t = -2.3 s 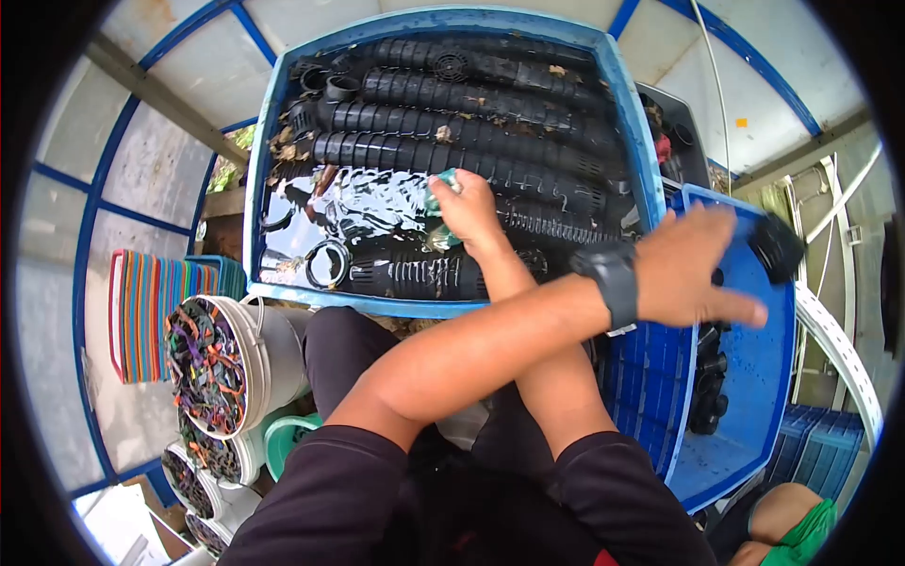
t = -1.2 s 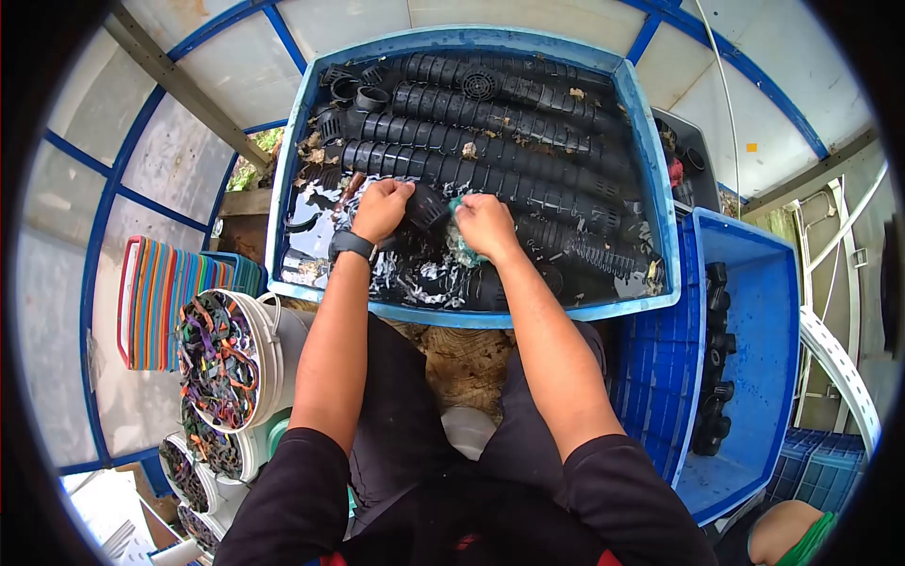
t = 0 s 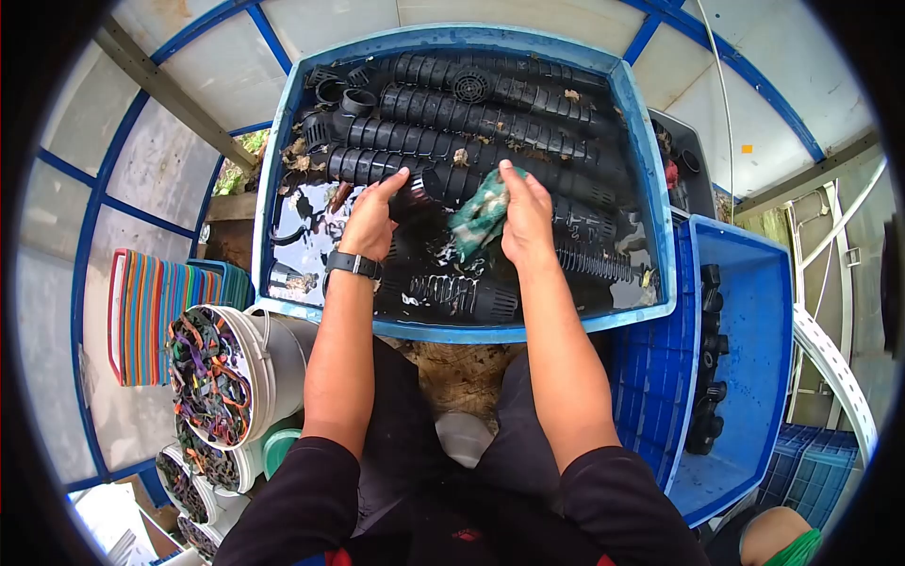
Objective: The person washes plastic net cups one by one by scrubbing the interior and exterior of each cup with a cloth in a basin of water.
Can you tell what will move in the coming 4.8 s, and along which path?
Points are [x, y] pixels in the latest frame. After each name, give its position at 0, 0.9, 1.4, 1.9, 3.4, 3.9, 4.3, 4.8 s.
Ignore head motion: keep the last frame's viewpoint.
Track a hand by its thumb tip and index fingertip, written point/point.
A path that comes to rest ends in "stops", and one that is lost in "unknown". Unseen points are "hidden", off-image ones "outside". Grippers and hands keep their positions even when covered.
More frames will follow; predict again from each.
green scrubbing cloth: [479, 215] [453, 198] [485, 217] [452, 221] [474, 200] [442, 234] [427, 210] [457, 238]
black plastic net cup: [414, 198] [415, 196] [411, 200] [418, 208] [415, 192] [426, 236] [421, 225] [445, 202]
left hand: [402, 176]/[406, 179] [412, 173]/[413, 176] [414, 181]/[415, 187] [429, 206]/[424, 207] [397, 159]/[418, 170] [430, 235]/[402, 208] [439, 236]/[405, 194] [446, 207]/[438, 182]
right hand: [505, 163]/[501, 173] [449, 201]/[456, 200] [477, 198]/[487, 193] [457, 209]/[459, 205] [467, 183]/[473, 185] [445, 240]/[443, 233] [438, 226]/[426, 217] [472, 180]/[461, 186]

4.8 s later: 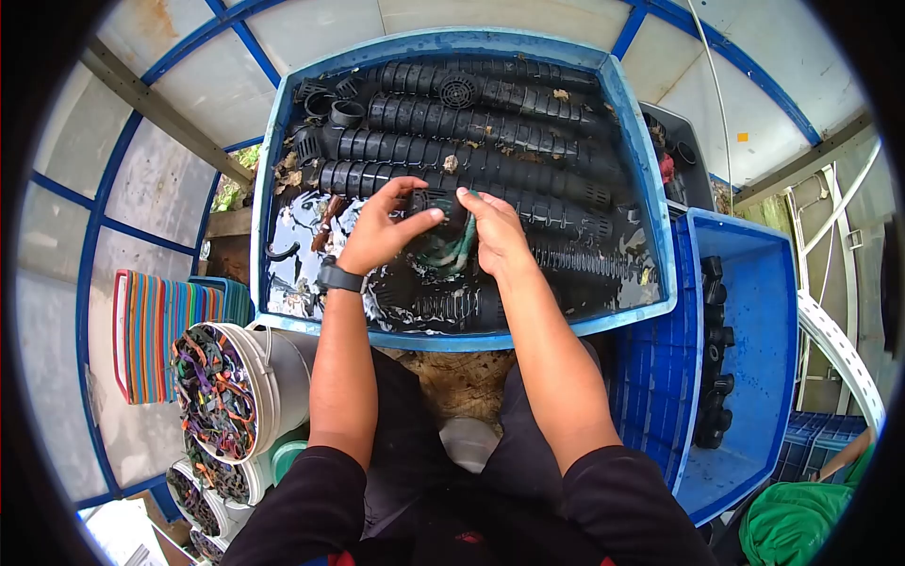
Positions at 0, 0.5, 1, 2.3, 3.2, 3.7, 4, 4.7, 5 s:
green scrubbing cloth: [450, 246] [461, 257] [465, 247] [451, 191] [471, 212] [465, 249] [451, 259] [458, 237] [429, 243]
black plastic net cup: [436, 211] [439, 206] [453, 201] [435, 207] [445, 196] [449, 198] [439, 200] [447, 191] [433, 191]
left hand: [436, 216]/[427, 191] [449, 199]/[435, 181] [449, 205]/[448, 177] [437, 218]/[433, 169] [450, 196]/[426, 165] [451, 202]/[441, 169] [415, 174]/[422, 203] [446, 200]/[435, 164] [428, 183]/[433, 188]
right hand: [461, 187]/[451, 194] [457, 179]/[442, 184] [475, 177]/[457, 184] [453, 210]/[455, 192] [501, 178]/[468, 179] [464, 179]/[446, 185] [425, 213]/[420, 210] [471, 177]/[451, 175] [405, 256]/[415, 189]

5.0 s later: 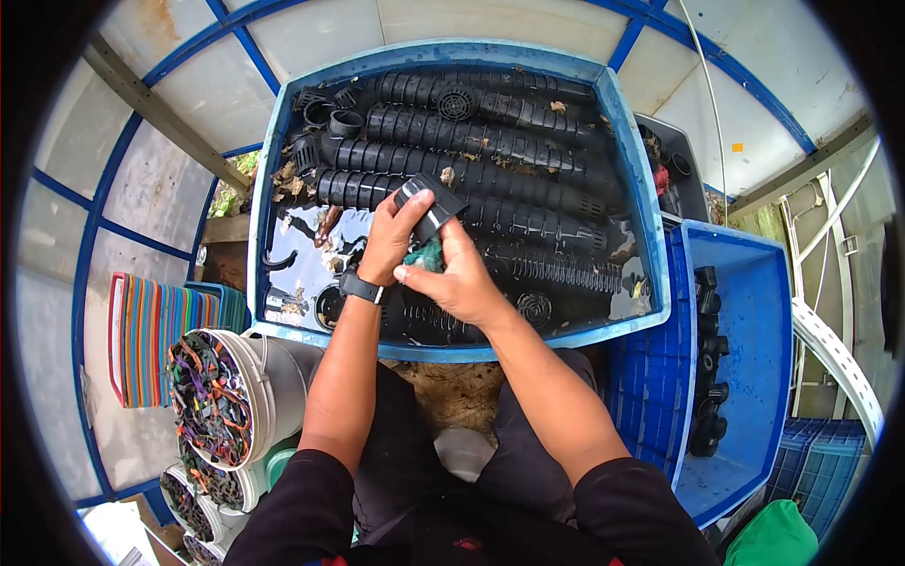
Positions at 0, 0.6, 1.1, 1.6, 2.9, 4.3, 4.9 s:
black plastic net cup: [430, 204] [441, 203] [427, 206] [436, 204] [424, 222] [428, 210] [437, 204]
left hand: [425, 196]/[430, 200] [420, 197]/[433, 184] [406, 182]/[426, 208] [422, 188]/[429, 200] [416, 189]/[410, 217] [419, 191]/[426, 198] [413, 183]/[426, 189]
right hand: [402, 269]/[412, 202] [442, 244]/[431, 192] [431, 255]/[415, 218] [438, 254]/[420, 203] [426, 258]/[411, 214] [436, 253]/[415, 205] [447, 244]/[430, 196]

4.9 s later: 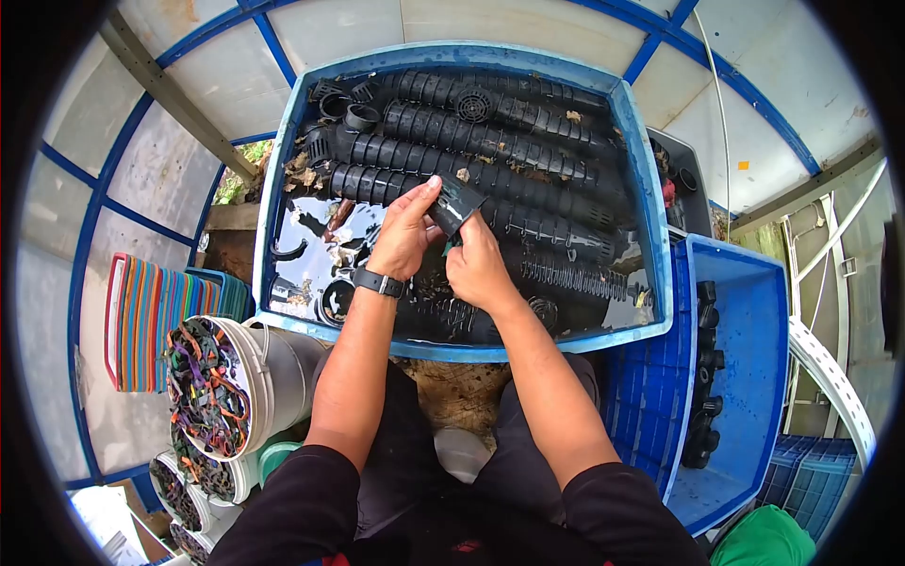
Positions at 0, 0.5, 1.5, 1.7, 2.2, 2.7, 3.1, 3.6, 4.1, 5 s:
green scrubbing cloth: [451, 243] [453, 251] [477, 198] [476, 203] [505, 224] [500, 226] [502, 230] [489, 242] [523, 218] [504, 223]
black plastic net cup: [455, 204] [452, 199] [460, 222] [460, 227] [473, 220] [415, 196] [416, 202] [459, 200] [470, 219] [447, 209]
left hand: [433, 182]/[445, 188] [474, 220]/[458, 171] [464, 232]/[457, 189] [465, 241]/[460, 200] [486, 245]/[474, 192] [371, 185]/[419, 171] [373, 183]/[413, 166] [455, 197]/[436, 183] [484, 215]/[459, 202] [412, 185]/[443, 187]
right hand: [463, 244]/[449, 196] [467, 227]/[460, 192] [474, 219]/[476, 203] [479, 218]/[476, 201] [533, 202]/[523, 186] [527, 204]/[517, 189] [524, 207]/[513, 193] [486, 205]/[481, 198] [512, 186]/[512, 227] [526, 187]/[513, 185]

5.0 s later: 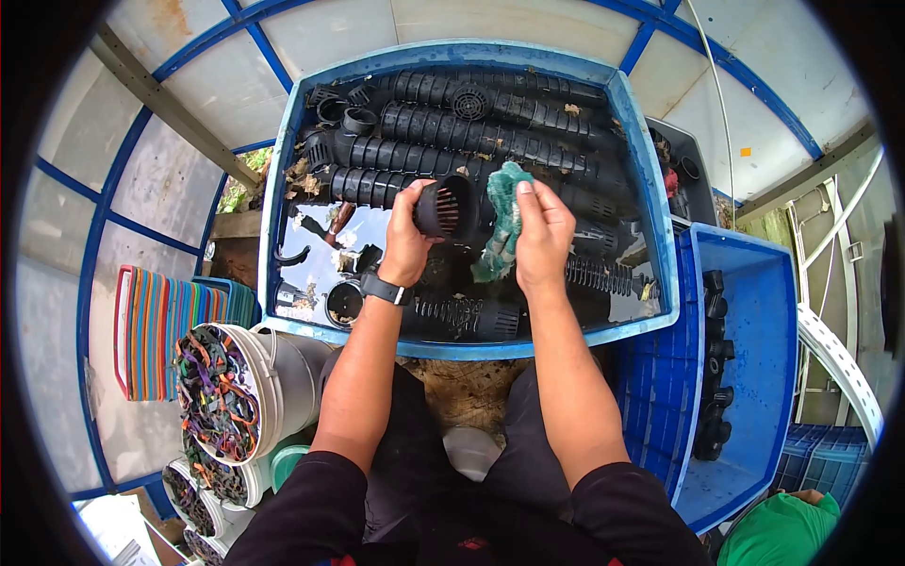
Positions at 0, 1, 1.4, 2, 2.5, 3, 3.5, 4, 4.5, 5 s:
green scrubbing cloth: [502, 219] [517, 202] [545, 226] [489, 236] [460, 244] [477, 269] [481, 265] [485, 262] [480, 260] [485, 251]
black plastic net cup: [445, 208] [825, 346] hidden hidden hidden hidden hidden hidden hidden hidden
black plastic net cup: hidden [442, 340] [392, 298] [397, 275] [444, 258] [452, 233] [450, 218] [462, 217] [453, 223] [463, 213]
left hand: [409, 186]/[441, 186] [737, 224]/[737, 186] [390, 307]/[402, 282] [404, 296]/[383, 245] [453, 278]/[420, 251] [446, 209]/[438, 217] [434, 193]/[435, 213] [469, 218]/[452, 191] [440, 191]/[442, 208] [472, 212]/[449, 178]
right hand: [523, 182]/[509, 181] [548, 196]/[534, 190] [576, 189]/[573, 185] [492, 215]/[491, 204] [462, 242]/[468, 238] [454, 217]/[444, 220] [446, 227]/[439, 227] [473, 196]/[459, 199] [457, 207]/[446, 216] [471, 198]/[460, 197]

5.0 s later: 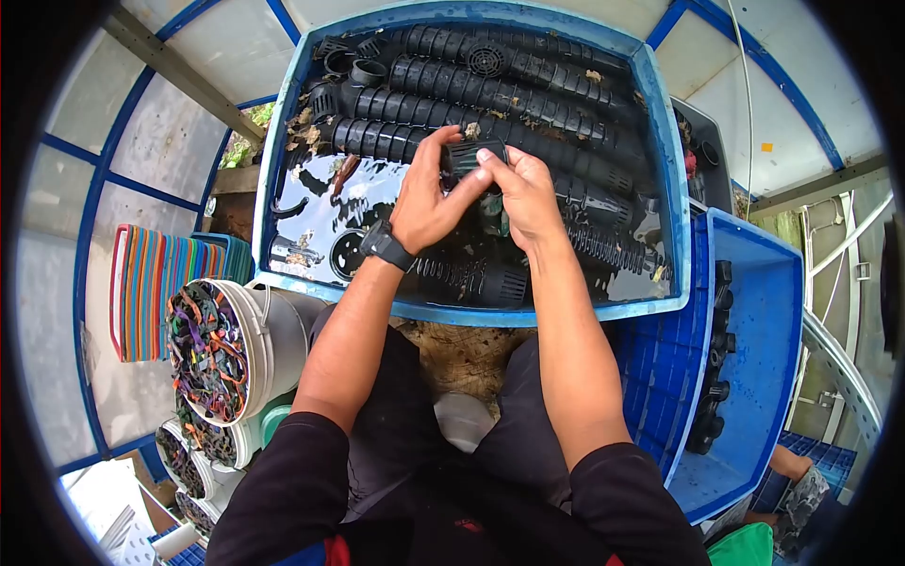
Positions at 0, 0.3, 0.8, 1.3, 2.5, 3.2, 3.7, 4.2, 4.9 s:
green scrubbing cloth: [493, 209] [486, 209] [477, 197] [481, 212] [476, 189] [459, 202] [474, 228] [476, 191] [463, 165]
black plastic net cup: [472, 163] [470, 163] [453, 164] [465, 158] [407, 148] [440, 173] [458, 182] [436, 160] [446, 190]
left hand: [482, 166]/[459, 130] [457, 150]/[450, 160] [436, 137]/[440, 141] [471, 168]/[458, 123] [377, 116]/[425, 138] [444, 147]/[434, 149] [476, 194]/[459, 157] [435, 175]/[432, 130] [452, 197]/[446, 169]
right hand: [482, 152]/[470, 150] [462, 174]/[454, 170] [461, 163]/[455, 165] [483, 149]/[465, 142] [467, 172]/[468, 169] [470, 165]/[459, 156] [471, 153]/[471, 171] [476, 187]/[475, 178] [467, 177]/[469, 169]

